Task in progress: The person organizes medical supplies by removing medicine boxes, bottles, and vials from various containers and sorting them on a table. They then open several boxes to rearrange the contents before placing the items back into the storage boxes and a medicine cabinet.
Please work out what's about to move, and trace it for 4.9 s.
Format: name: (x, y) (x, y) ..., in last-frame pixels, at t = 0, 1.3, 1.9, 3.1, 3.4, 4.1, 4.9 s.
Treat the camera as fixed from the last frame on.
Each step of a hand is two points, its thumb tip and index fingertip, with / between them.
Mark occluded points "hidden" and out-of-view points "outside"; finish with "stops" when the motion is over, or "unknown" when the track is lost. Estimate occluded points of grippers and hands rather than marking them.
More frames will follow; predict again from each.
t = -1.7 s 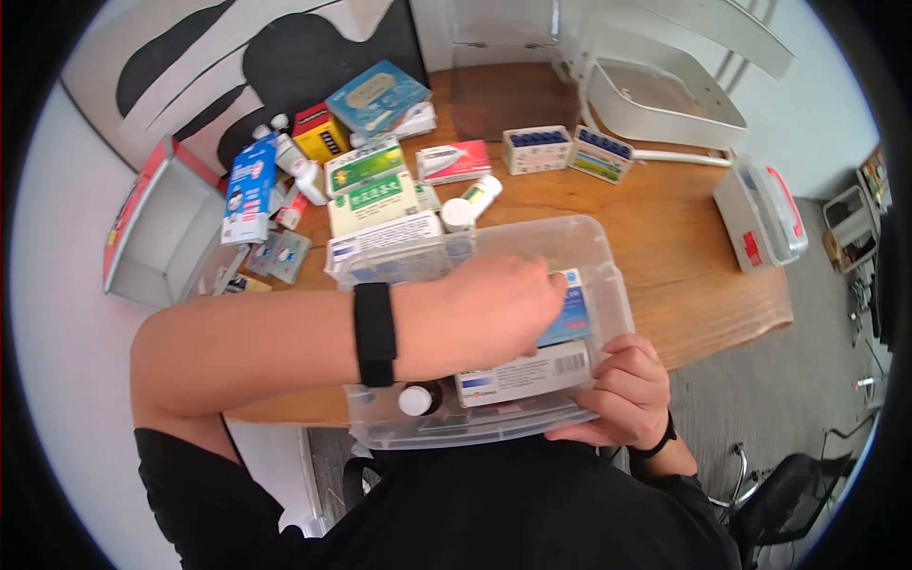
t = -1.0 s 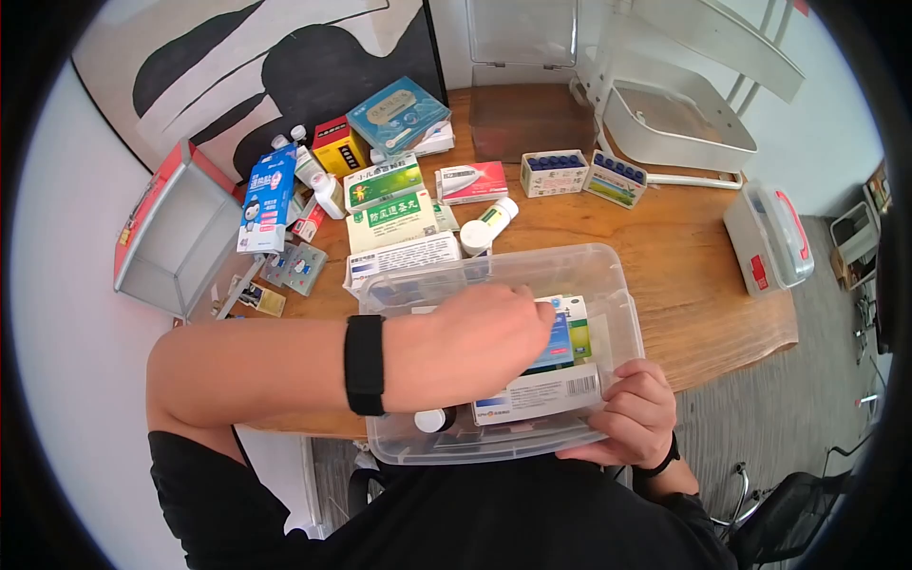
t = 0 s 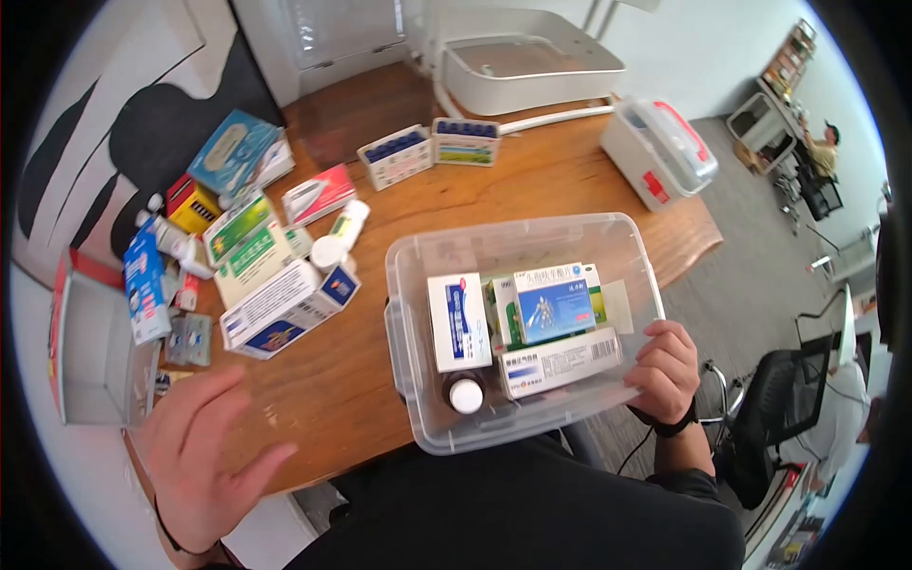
clear plastic first-aid bin with red cross: (520, 328) (616, 176) (599, 152) (596, 162) stops
smoky transparent storage box with hinged lid: (356, 111) (356, 111) (356, 111) (330, 56) (352, 92) (495, 335) (463, 316)
large white and blue medicine box with plant picture: (282, 309) (282, 309) (282, 309) (282, 309) (282, 309) (282, 309) (265, 335)
left hand: (286, 451)/(243, 404) (319, 442)/(292, 421) (347, 446)/(318, 431) (352, 446)/(325, 439) (353, 449)/(326, 443) (336, 438)/(304, 416) (257, 374)/(231, 352)
right hand: (606, 391)/(633, 377) (618, 211)/(623, 193) (595, 180)/(608, 151) (408, 44)/(421, 61) (480, 64)/(492, 99) (590, 364)/(589, 378) (562, 320)/(561, 339)

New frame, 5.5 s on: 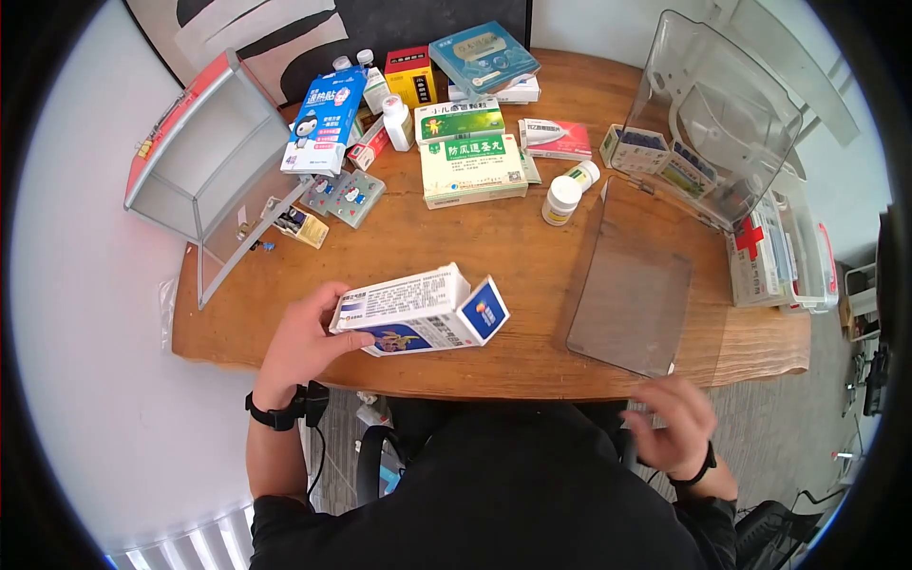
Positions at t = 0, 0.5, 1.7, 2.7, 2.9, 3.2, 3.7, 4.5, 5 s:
smoky transparent storage box with hinged lid: (644, 292) (644, 292) (644, 292) (644, 292) (639, 286) (610, 318) (564, 310) (574, 295) (592, 299)
large white and blue medicine box with plant picture: (410, 313) (450, 336) (646, 321) (616, 344) stops
left hand: (368, 341)/(360, 304) (393, 366)/(389, 312) (630, 347)/(608, 320) (639, 330)/(623, 298) (582, 391)/(579, 346) (538, 409)/(551, 400) (484, 416)/(505, 401) (460, 197)/(452, 142) (458, 220)/(455, 152)
right hand: (620, 414)/(634, 389) (522, 407)/(533, 322) (677, 291)/(671, 286) (711, 314)/(713, 291) (700, 302)/(709, 270) (682, 331)/(689, 288) (648, 319)/(654, 260) (666, 130)/(668, 133) (677, 132)/(677, 143)

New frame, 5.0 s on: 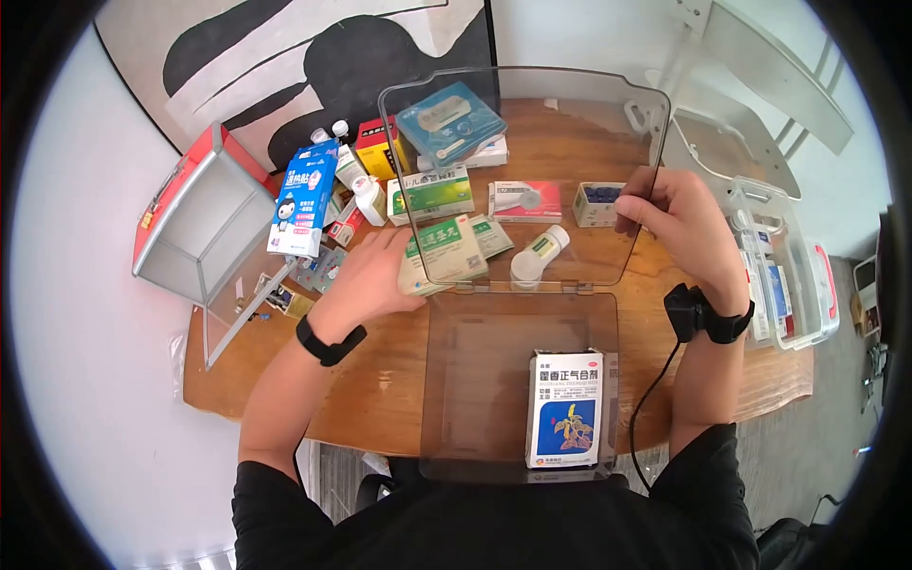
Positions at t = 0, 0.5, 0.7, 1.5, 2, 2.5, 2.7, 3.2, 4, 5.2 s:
smoky transparent storage box with hinged lid: (520, 385) (529, 384) (536, 382) (540, 383) (541, 384) (540, 381) (540, 383) (542, 382) (537, 381) (532, 381)
cream and green medicine box: (442, 256) (430, 274) (419, 283) (419, 281) (416, 285) (400, 296) (380, 298) (533, 408) (496, 404) (496, 405)
left hand: (419, 297)/(414, 232) (443, 301)/(459, 222) (462, 300)/(487, 219) (461, 294)/(484, 234) (443, 303)/(479, 224) (424, 303)/(425, 261) (403, 319)/(393, 278) (580, 414)/(546, 357) (481, 405)/(488, 360) (407, 345)/(396, 323)
right hand: (621, 201)/(625, 210) (652, 211)/(655, 220) (654, 211)/(656, 218) (652, 208)/(660, 218) (654, 207)/(661, 221) (650, 207)/(663, 217) (649, 206)/(660, 217) (644, 208)/(655, 215) (643, 206)/(652, 212) (666, 193)/(667, 200)

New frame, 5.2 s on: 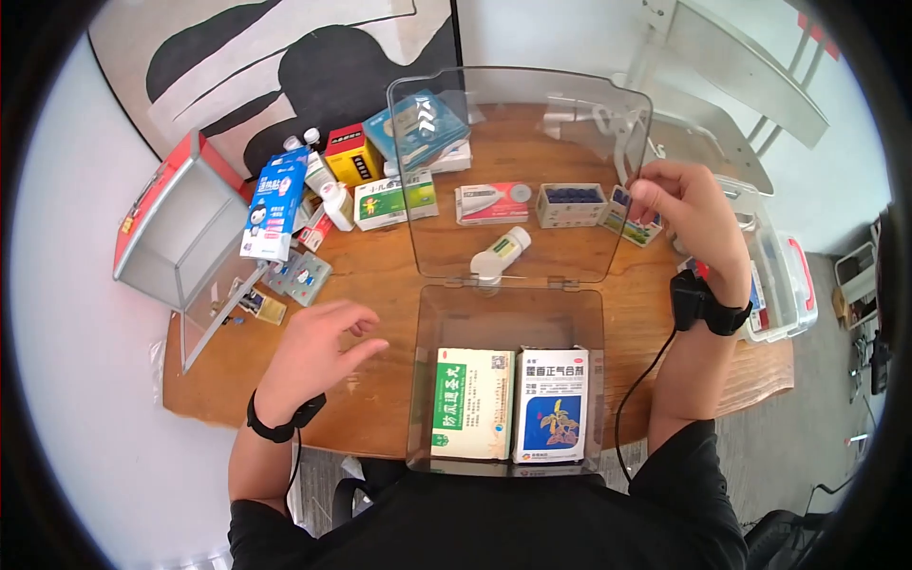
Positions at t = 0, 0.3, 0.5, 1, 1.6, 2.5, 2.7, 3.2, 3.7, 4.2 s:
blue fever patch box with cartoon: (275, 204) (275, 204) (275, 204) (275, 204) (275, 204) (275, 204) (275, 204) (278, 198) (284, 195) (375, 314)
left hand: (380, 345)/(369, 324) (374, 267)/(370, 235) (389, 232)/(388, 192) (399, 252)/(403, 209) (375, 363)/(370, 338) (344, 341)/(332, 317) (320, 303)/(303, 272) (296, 233)/(262, 206) (293, 226)/(259, 190) (364, 357)/(355, 295)
right hand: (631, 186)/(633, 193) (634, 183)/(634, 185) (621, 193)/(626, 196) (653, 148)/(644, 155) (581, 213)/(577, 184) (573, 220)/(572, 190) (613, 157)/(606, 148) (610, 151)/(608, 172) (614, 159)/(612, 175) (616, 158)/(614, 174)

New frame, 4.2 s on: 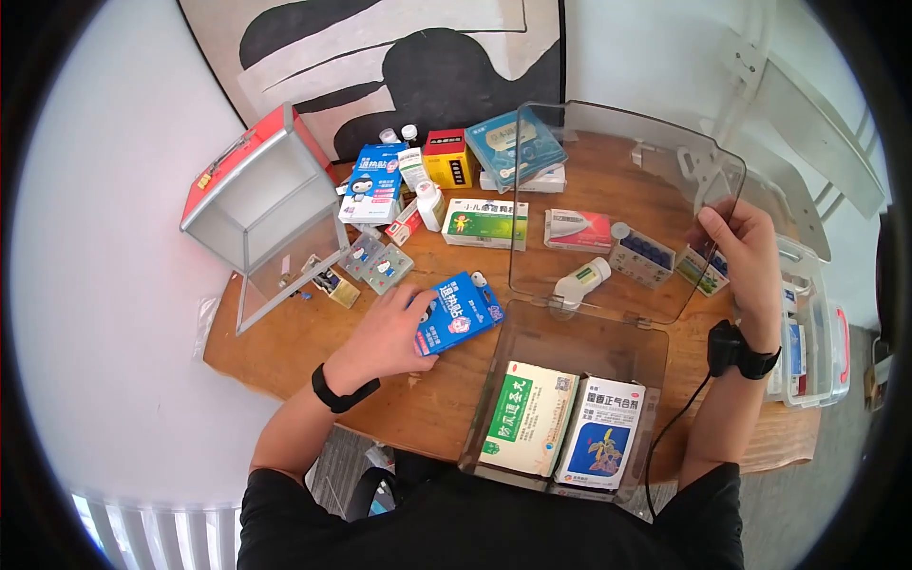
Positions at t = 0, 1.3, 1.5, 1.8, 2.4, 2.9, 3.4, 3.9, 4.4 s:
green and white 999 granules box: (484, 224) (475, 239) (590, 345) (590, 352) (591, 354) (588, 353) (611, 350) (601, 354) (606, 355)
left hand: (432, 355)/(436, 295) (432, 286)/(409, 208) (522, 376)/(564, 309) (538, 372)/(585, 326) (545, 368)/(592, 319) (546, 383)/(588, 336) (576, 371)/(606, 341) (556, 359)/(588, 333) (555, 365)/(574, 337)

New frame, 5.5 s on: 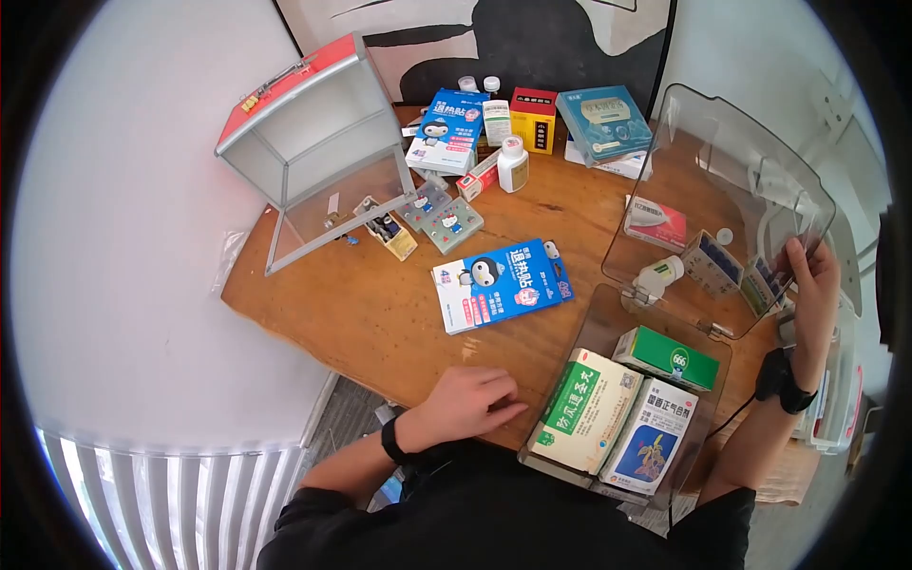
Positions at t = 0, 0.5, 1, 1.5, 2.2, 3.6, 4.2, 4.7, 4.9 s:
smoky transparent storage box with hinged lid: (631, 395) (629, 395) (635, 400) (643, 411) (644, 412) (651, 407) (662, 406) (680, 398) (679, 399)
pair of gray Hello Kitty packs: (442, 217) (452, 210) (459, 216) (478, 244) (477, 238) (605, 422) stops
red and white flat medicine box: (656, 224) (656, 224) (656, 224) (656, 224) (656, 224) (656, 224) (656, 224) (657, 221) (626, 211)
left hand: (520, 409)/(507, 400) (471, 249)/(438, 199) (484, 253)/(443, 193) (492, 274)/(485, 220) (481, 268)/(483, 218) (583, 431)/(616, 367) (585, 193)/(582, 191) (642, 230)/(643, 199) (613, 223)/(618, 205)

